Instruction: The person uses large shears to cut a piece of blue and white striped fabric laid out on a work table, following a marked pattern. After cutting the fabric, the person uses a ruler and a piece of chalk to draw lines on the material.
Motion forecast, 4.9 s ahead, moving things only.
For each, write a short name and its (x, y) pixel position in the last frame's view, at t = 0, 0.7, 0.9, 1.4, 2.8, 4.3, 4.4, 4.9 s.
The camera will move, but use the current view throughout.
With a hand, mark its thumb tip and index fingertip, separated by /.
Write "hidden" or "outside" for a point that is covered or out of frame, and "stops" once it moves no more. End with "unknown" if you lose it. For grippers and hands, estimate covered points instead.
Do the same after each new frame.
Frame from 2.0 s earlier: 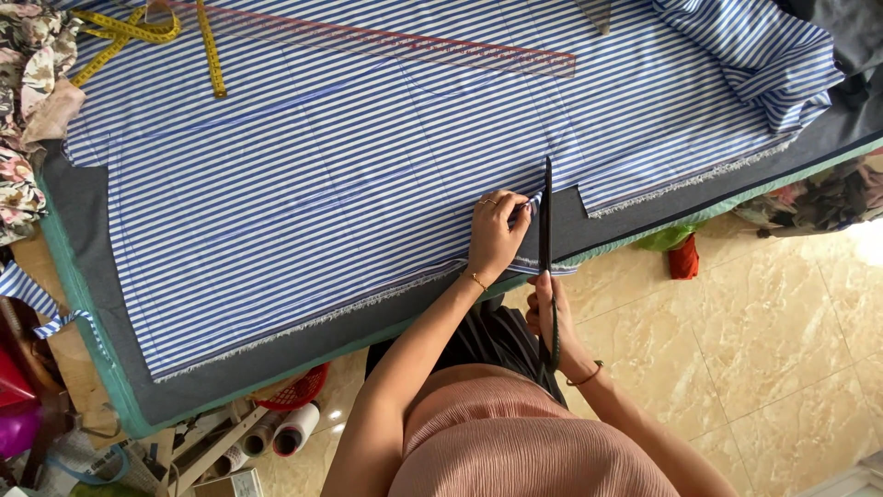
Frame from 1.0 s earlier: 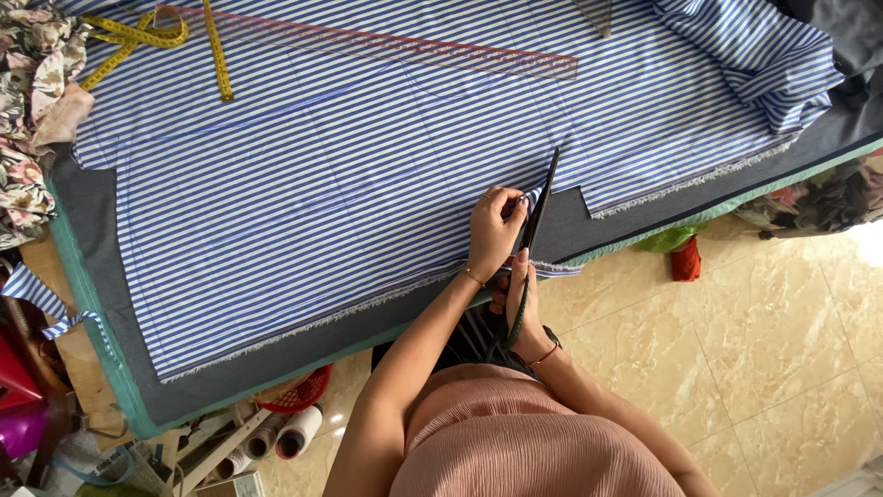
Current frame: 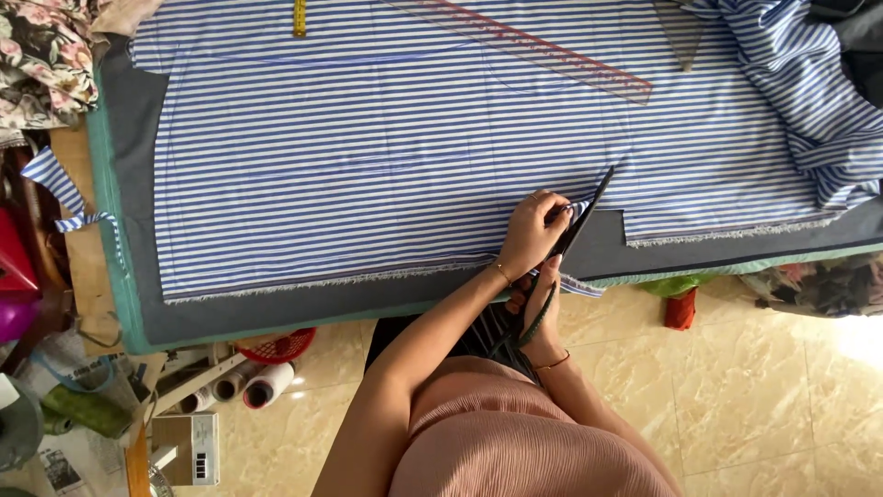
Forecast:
large black shears: (560, 248) (563, 246) (566, 243) (566, 237) (571, 223) (579, 214) stops
blue and white striped fabric: (466, 142) (478, 139) (480, 139) (481, 141) stops
left hand: (570, 211)/(567, 207) (573, 203)/(568, 200) (569, 204)/(565, 204) (562, 199)/(561, 201) (556, 188)/(550, 189) stops
right hand: (558, 257)/(530, 267) (555, 253)/(528, 262) (560, 248)/(527, 252) (561, 244)/(532, 250) (570, 225)/(537, 229) (579, 214)/(543, 216) stops

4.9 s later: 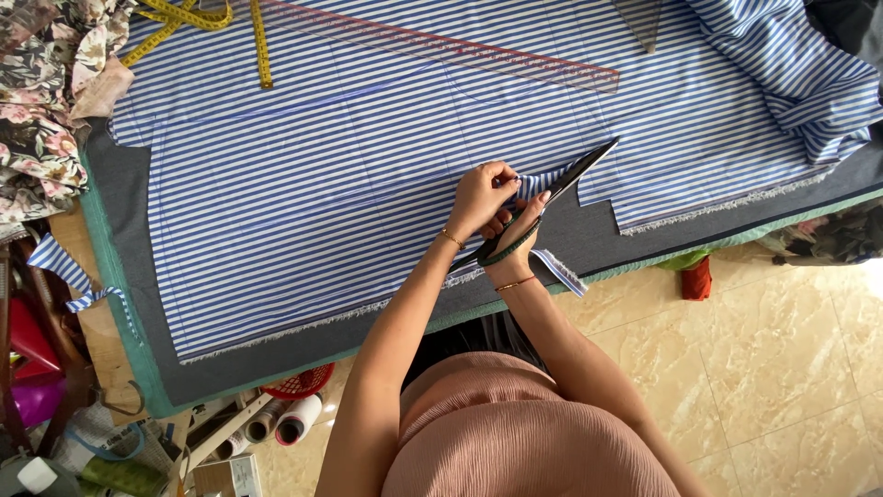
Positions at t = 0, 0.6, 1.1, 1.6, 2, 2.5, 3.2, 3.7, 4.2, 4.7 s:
large black shears: (548, 196) (559, 211) (635, 231) (655, 232) (659, 219) (653, 213) (641, 200) (634, 187) (628, 174) (622, 165)
left hand: (520, 182)/(516, 181) (525, 186)/(519, 186) (587, 215)/(570, 201) (559, 120)/(537, 85) (587, 166)/(571, 129) (603, 186)/(578, 150) stops
right hand: (549, 194)/(517, 206) (565, 217)/(531, 225) (655, 237)/(617, 249) (675, 250)/(647, 259) (679, 234)/(652, 246) (674, 227)/(649, 239) (655, 216)/(637, 225) (648, 202)/(630, 213) (642, 186)/(625, 202) (636, 177)/(622, 195)

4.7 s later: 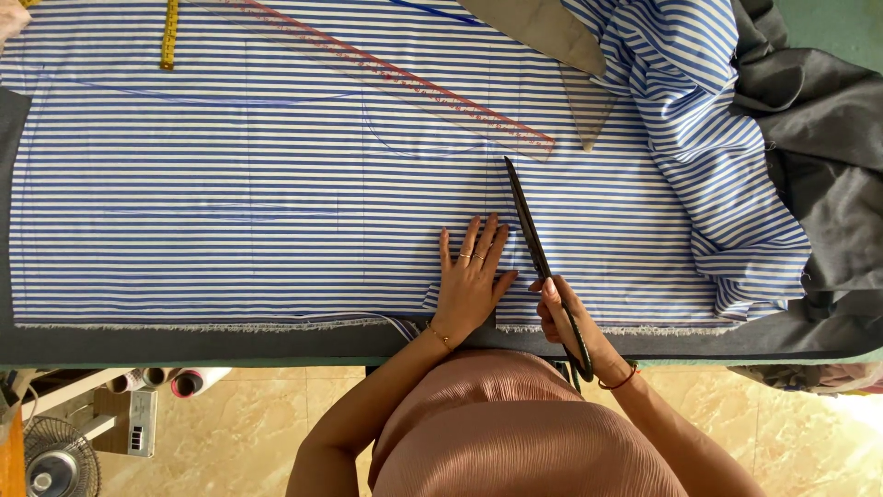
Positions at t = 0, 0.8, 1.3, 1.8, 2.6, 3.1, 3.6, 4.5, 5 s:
large black shears: (541, 264) (538, 257) (539, 254) (540, 246) (544, 242) (615, 201) (618, 124) (600, 115) (598, 116)
left hand: (517, 274)/(504, 230) (489, 183)/(474, 141) (503, 228)/(479, 185) (504, 227)/(482, 184) (507, 224)/(484, 181) (521, 213)/(495, 177) (518, 207)/(508, 177) stops
right hand: (546, 284)/(531, 293) (540, 279)/(527, 282) (544, 272)/(529, 284) (546, 262)/(529, 274) (553, 264)/(535, 272) (639, 216)/(610, 218) (657, 131)/(617, 125) (640, 133)/(590, 115) (632, 133)/(593, 118)

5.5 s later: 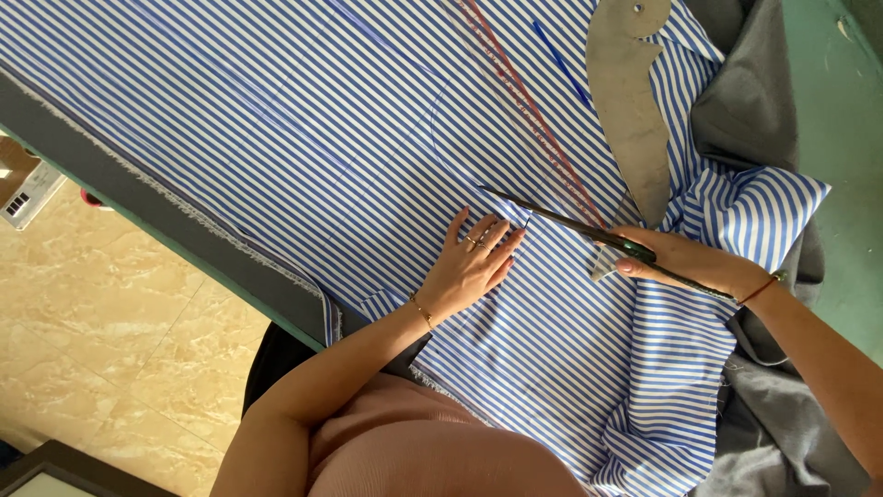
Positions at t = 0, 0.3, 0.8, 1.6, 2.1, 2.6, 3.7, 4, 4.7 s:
large black shears: (603, 237) (598, 237) (578, 241) (548, 242) (530, 246) (519, 247) (472, 228) (462, 229) (445, 213)
left hand: (513, 262)/(523, 233) (511, 263)/(521, 233) (509, 262)/(519, 233) (510, 291)/(525, 239) (512, 288)/(523, 238) (501, 304)/(525, 250) (460, 301)/(494, 257) (459, 294)/(496, 259) (452, 298)/(496, 256)
right hand: (614, 270)/(606, 241) (609, 269)/(600, 245) (584, 267)/(580, 263) (550, 267)/(552, 268) (524, 266)/(530, 268) (513, 264)/(518, 274) (462, 249)/(461, 265) (455, 247)/(448, 257) (440, 223)/(429, 241)

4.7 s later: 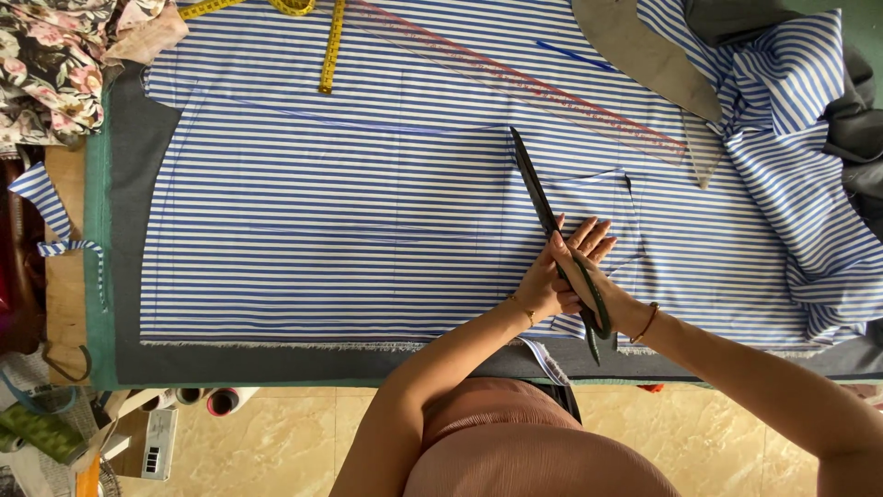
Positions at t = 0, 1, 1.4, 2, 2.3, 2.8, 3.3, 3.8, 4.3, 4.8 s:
large black shears: (550, 229) (534, 220) (534, 212) (559, 207) (599, 173) (597, 116) (586, 111) (574, 111) (564, 108) (567, 113)
left hand: (596, 294)/(612, 236) (537, 230)/(592, 221) (534, 244)/(571, 216) (592, 273)/(590, 252) (549, 202)/(525, 161) (550, 201)/(506, 160) (553, 200)/(508, 160) (555, 199)/(509, 158) (557, 194)/(513, 151) (545, 207)/(513, 159)
right hand: (556, 239)/(549, 260) (529, 229)/(524, 245) (538, 216)/(521, 251) (577, 212)/(568, 241) (617, 172)/(595, 206) (623, 119)/(599, 140) (618, 111)/(597, 114) (604, 118)/(586, 124) (585, 117)/(574, 129) (586, 135)/(567, 129)

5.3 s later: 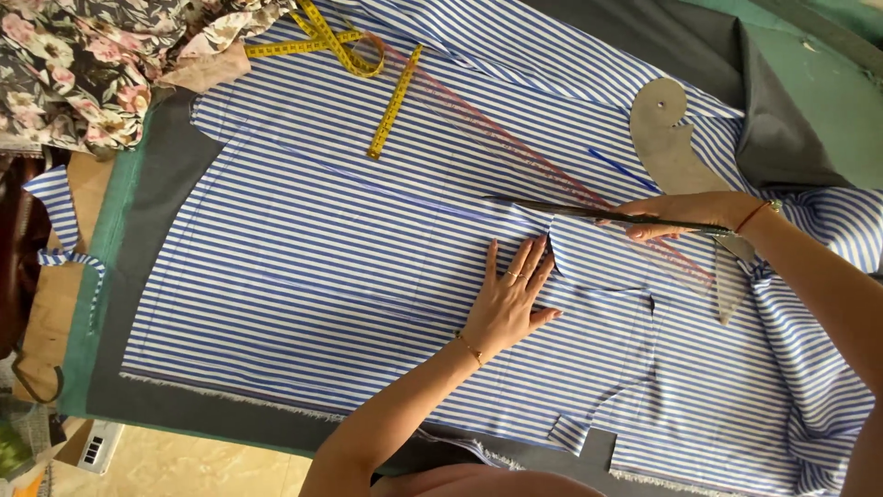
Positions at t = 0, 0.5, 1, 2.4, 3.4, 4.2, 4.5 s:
large black shears: (604, 215) (596, 211) (595, 210) (634, 225) (595, 206) (583, 206) (578, 203)
left hand: (562, 313)/(552, 255) (563, 308)/(552, 251) (563, 308)/(553, 251) (563, 260)/(531, 221) (588, 249)/(521, 216) stops
right hand: (622, 240)/(603, 221) (618, 237)/(592, 224) (619, 235)/(595, 222) (661, 234)/(634, 236) (622, 216)/(590, 208) (613, 219)/(581, 203) (606, 220)/(576, 201)

